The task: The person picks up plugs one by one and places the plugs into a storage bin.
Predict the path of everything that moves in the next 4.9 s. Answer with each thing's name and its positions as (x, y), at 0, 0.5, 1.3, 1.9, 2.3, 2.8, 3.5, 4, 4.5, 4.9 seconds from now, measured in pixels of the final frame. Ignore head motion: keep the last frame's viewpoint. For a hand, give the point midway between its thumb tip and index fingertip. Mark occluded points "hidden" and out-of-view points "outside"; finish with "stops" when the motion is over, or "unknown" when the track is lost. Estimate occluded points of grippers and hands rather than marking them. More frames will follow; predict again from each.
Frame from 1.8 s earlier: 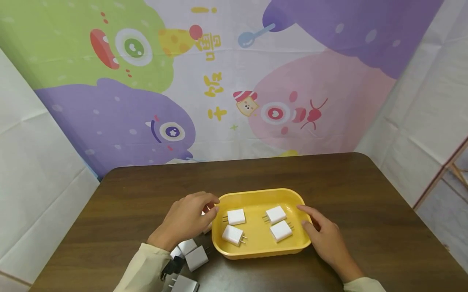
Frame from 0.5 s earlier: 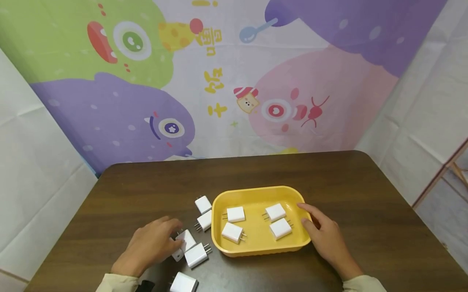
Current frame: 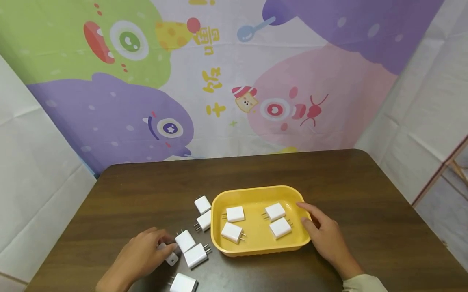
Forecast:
white plug adapter: (169, 255) (154, 257) (163, 255) (165, 248) (166, 242) (185, 229) (217, 217) (243, 224) (256, 227) (264, 230)
left hand: (176, 240) (162, 245) (170, 250) (172, 242) (173, 234) (189, 223) (220, 211) (241, 219) (252, 224) (258, 226)

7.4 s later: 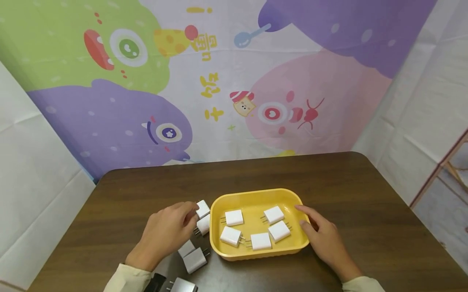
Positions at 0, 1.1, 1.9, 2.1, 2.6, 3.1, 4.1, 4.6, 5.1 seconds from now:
white plug adapter: (186, 248) (185, 243) (182, 249) (181, 251) (181, 248) (183, 246) (183, 242) (182, 231) (192, 216)
left hand: (196, 210) (191, 233) (185, 241) (181, 243) (181, 244) (187, 239) (185, 237) (185, 225) (193, 213)

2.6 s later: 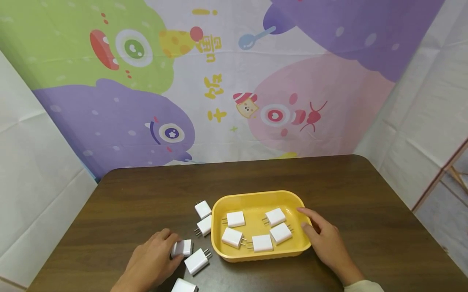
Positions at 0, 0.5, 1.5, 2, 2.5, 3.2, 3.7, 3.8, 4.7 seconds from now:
white plug adapter: (183, 248) (185, 247) (184, 243) (184, 231) (195, 216) (227, 207) (246, 211) (250, 211) (267, 222)
left hand: (182, 244) (188, 240) (186, 237) (186, 225) (195, 214) (225, 203) (244, 207) (247, 208) (265, 218)

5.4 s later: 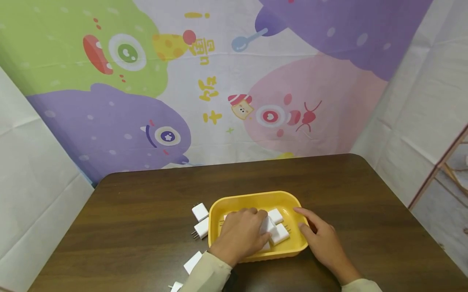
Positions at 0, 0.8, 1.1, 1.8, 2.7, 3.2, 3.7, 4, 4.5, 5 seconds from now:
white plug adapter: (267, 225) (278, 213) (278, 214) (277, 214) (272, 214) stops
left hand: (262, 224) (269, 213) (268, 214) (264, 208) (250, 202) (227, 198) (203, 200) (200, 205) (201, 209) (199, 212)

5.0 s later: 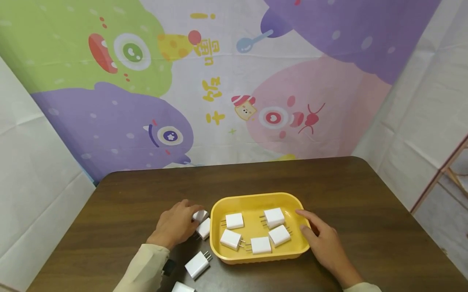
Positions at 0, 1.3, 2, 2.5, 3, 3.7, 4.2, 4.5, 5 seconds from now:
white plug adapter: (200, 216) (194, 220) (197, 212) (201, 210) (206, 207) (217, 206) (234, 211) (241, 213) (250, 216)
left hand: (201, 212) (195, 215) (198, 208) (201, 206) (204, 204) (215, 204) (231, 209) (239, 211) (247, 215)

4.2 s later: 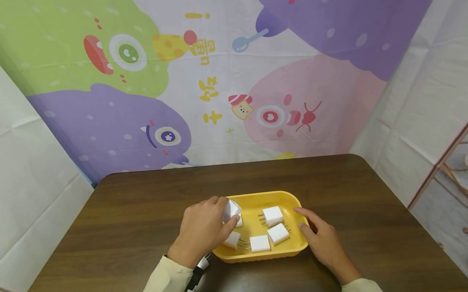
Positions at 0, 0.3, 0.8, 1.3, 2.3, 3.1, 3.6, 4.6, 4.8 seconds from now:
white plug adapter: (232, 210) (239, 213) (248, 215) (257, 220) (259, 223) (251, 228) stops
left hand: (230, 208) (237, 210) (245, 214) (252, 218) (252, 222) (244, 219) (244, 219) (225, 210) (221, 211)

